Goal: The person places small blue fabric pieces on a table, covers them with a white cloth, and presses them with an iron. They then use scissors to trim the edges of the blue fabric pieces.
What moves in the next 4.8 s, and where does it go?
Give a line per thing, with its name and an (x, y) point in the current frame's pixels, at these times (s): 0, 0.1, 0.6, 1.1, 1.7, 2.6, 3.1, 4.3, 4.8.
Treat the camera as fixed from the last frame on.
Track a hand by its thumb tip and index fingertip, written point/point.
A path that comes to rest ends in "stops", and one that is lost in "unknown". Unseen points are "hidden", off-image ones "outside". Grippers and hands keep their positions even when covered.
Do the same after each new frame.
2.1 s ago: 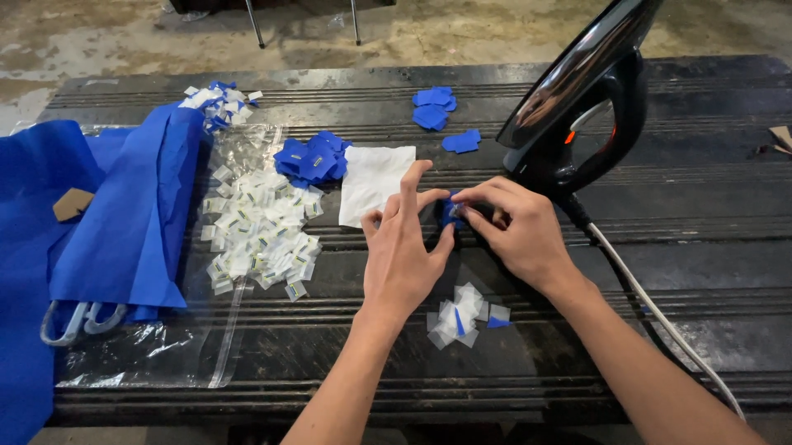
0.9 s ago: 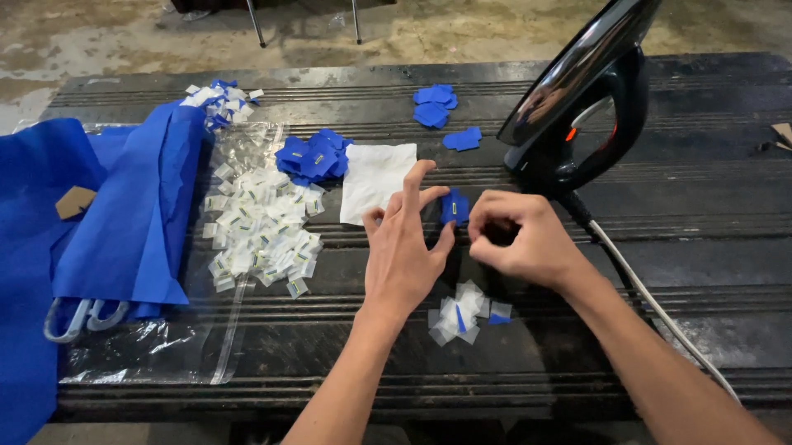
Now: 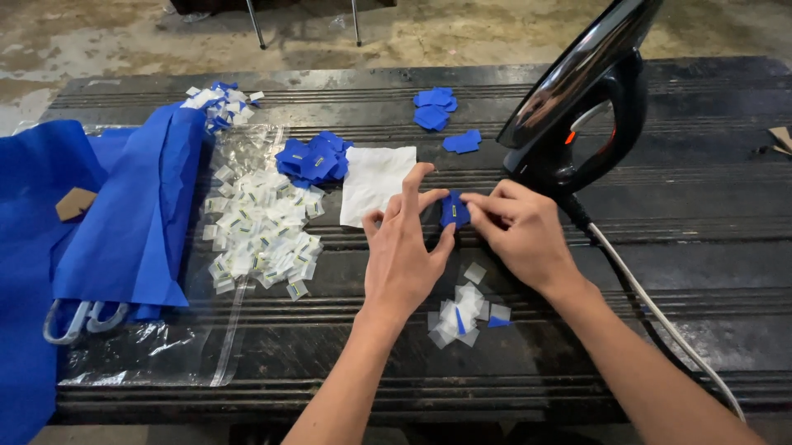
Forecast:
small blue fabric piece: (454, 210) (454, 211) (452, 208) (450, 210) (450, 210) (329, 146) hidden hidden hidden
small blue fabric piece: (462, 142) (462, 142) (462, 142) (462, 142) (462, 142) (462, 142) (462, 142) (452, 200) (450, 208)
left hand: (447, 230)/(429, 165) (447, 230)/(431, 166) (445, 229)/(432, 167) (445, 232)/(429, 168) (443, 232)/(425, 169) (320, 156)/(321, 153) (360, 161)/(365, 153) (447, 226)/(458, 214) (412, 223)/(433, 216)
right hand: (470, 207)/(462, 200) (468, 208)/(457, 198) (462, 228)/(453, 223) (463, 226)/(454, 217) (461, 214)/(460, 206) (463, 208)/(461, 202) (462, 207)/(463, 202) (456, 211)/(457, 201) (469, 201)/(468, 187)

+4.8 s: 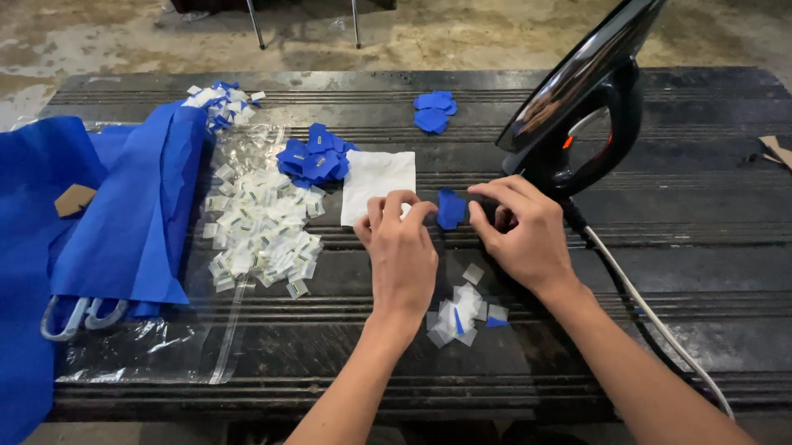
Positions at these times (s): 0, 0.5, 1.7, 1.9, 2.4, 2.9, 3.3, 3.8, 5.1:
small translucent transfer label: hidden hidden hidden hidden hidden hidden (455, 191) (458, 198) (445, 206)
left hand: (412, 223)/(433, 217) (419, 222)/(437, 223) (301, 215)/(289, 208) (293, 211)/(289, 209) (268, 195)/(268, 197) (381, 172)/(379, 166) (449, 190)/(452, 182) (453, 195)/(456, 187) (439, 222)/(438, 200)
right hand: (469, 202)/(468, 189) (451, 217)/(458, 203) (463, 204)/(461, 192) (465, 204)/(462, 193) (466, 203)/(461, 192) (470, 197)/(463, 182) (462, 202)/(467, 180) (459, 207)/(461, 190) (454, 211)/(447, 197)

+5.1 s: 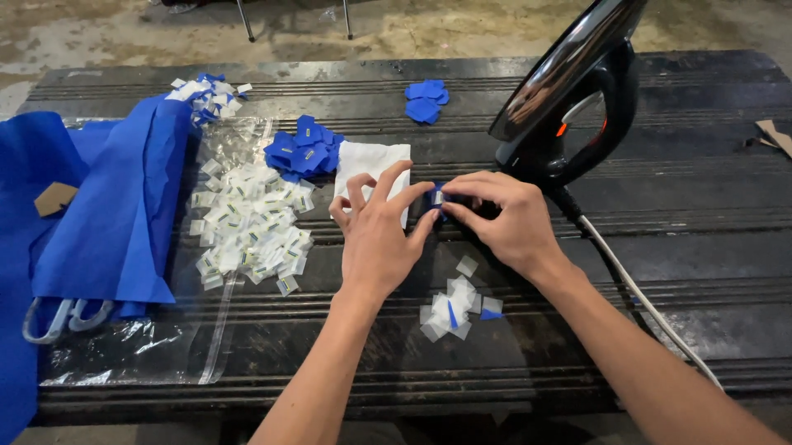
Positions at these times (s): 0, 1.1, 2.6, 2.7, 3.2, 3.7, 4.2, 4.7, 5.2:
left hand: (432, 214)/(431, 192) (437, 214)/(431, 188) (435, 218)/(433, 188) (434, 219)/(433, 188) (433, 218)/(432, 189) (435, 219)/(432, 189) (434, 217)/(432, 189) (410, 215)/(402, 173) (394, 213)/(386, 186)
right hand: (448, 203)/(440, 188) (448, 204)/(440, 189) (450, 207)/(444, 176) (452, 207)/(444, 176) (450, 210)/(444, 175) (449, 210)/(443, 175) (451, 210)/(444, 176) (461, 204)/(457, 169) (462, 199)/(454, 184)

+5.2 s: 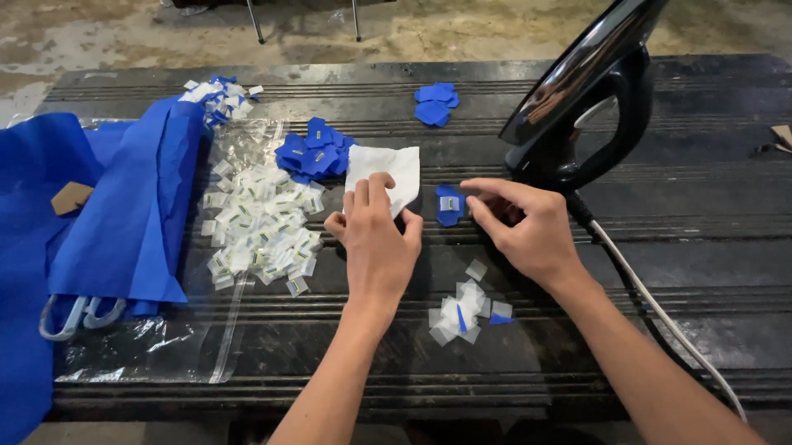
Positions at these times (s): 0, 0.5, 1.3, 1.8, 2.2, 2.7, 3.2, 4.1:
black electric iron: (585, 103) (585, 103) (585, 103) (585, 103) (585, 103) (585, 103) (585, 103) (556, 93)
white square cloth: (384, 182) (453, 184) (453, 190) (455, 198) (455, 208) (452, 212) stops
left hand: (403, 215)/(395, 188) (453, 226)/(469, 212) (420, 193)/(398, 162) (421, 199)/(400, 171) (420, 206)/(406, 175) (407, 201)/(401, 187) (404, 204)/(406, 193) (402, 209)/(403, 196)
right hand: (471, 202)/(462, 187) (492, 181)/(487, 224) (481, 190)/(483, 201) (484, 199)/(495, 182) (486, 204)/(497, 155) (489, 194)/(484, 179) (563, 145)/(611, 164) (588, 95)/(603, 95)

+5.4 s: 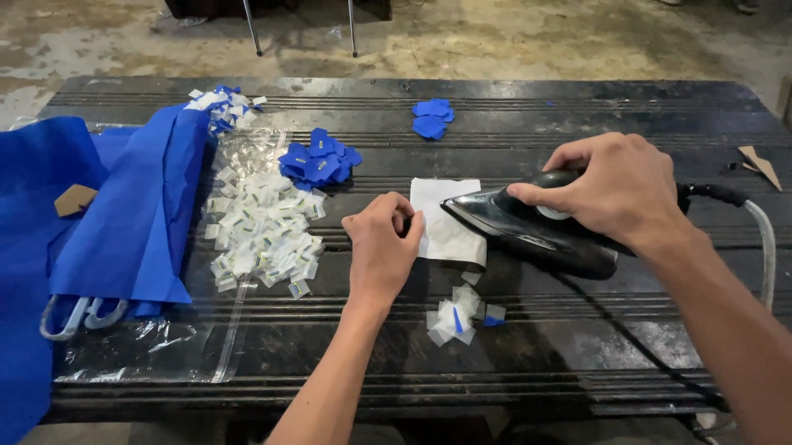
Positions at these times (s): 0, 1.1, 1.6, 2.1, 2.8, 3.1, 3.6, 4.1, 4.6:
black electric iron: (544, 225) (549, 227) (545, 223) (558, 176) (578, 116) (572, 115) stops
white square cloth: (447, 221) (447, 221) (447, 221) (447, 221) (447, 221) (447, 221) (449, 220) (451, 213) (447, 195)
left hand: (417, 216)/(413, 227) (419, 216)/(412, 227) (418, 216)/(412, 228) (419, 216)/(412, 230) (419, 216)/(413, 228) (417, 216)/(411, 230) (451, 276)/(460, 209) (450, 251)/(454, 220) (443, 208)/(445, 208)
right hand: (510, 187)/(548, 183) (514, 187)/(556, 183) (511, 187)/(554, 187) (551, 122)/(573, 138) (623, 108)/(619, 129) (617, 112)/(613, 131) (518, 178)/(532, 182) (505, 207)/(497, 198) (497, 211)/(492, 208)

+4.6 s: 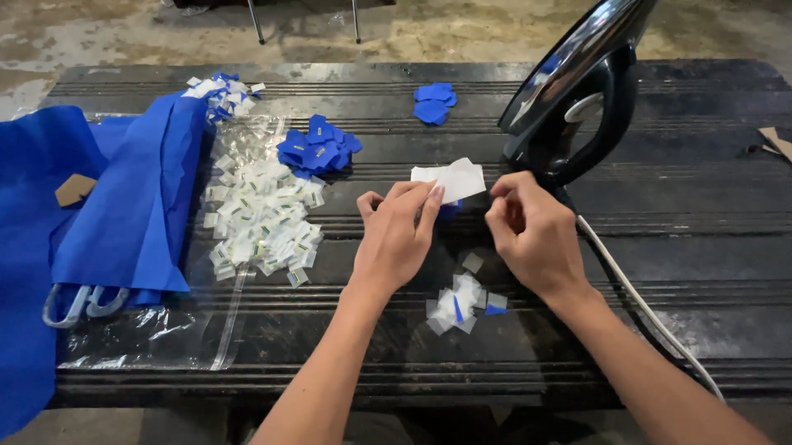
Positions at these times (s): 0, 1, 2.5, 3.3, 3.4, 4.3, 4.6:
white square cloth: (448, 182) (395, 179) (379, 197) stops
left hand: (443, 196)/(446, 196) (405, 198)/(412, 193) (449, 216)/(440, 161) (444, 214)/(424, 153) stops
right hand: (499, 199)/(494, 195) (460, 211)/(463, 205) (459, 203)/(458, 187) stops

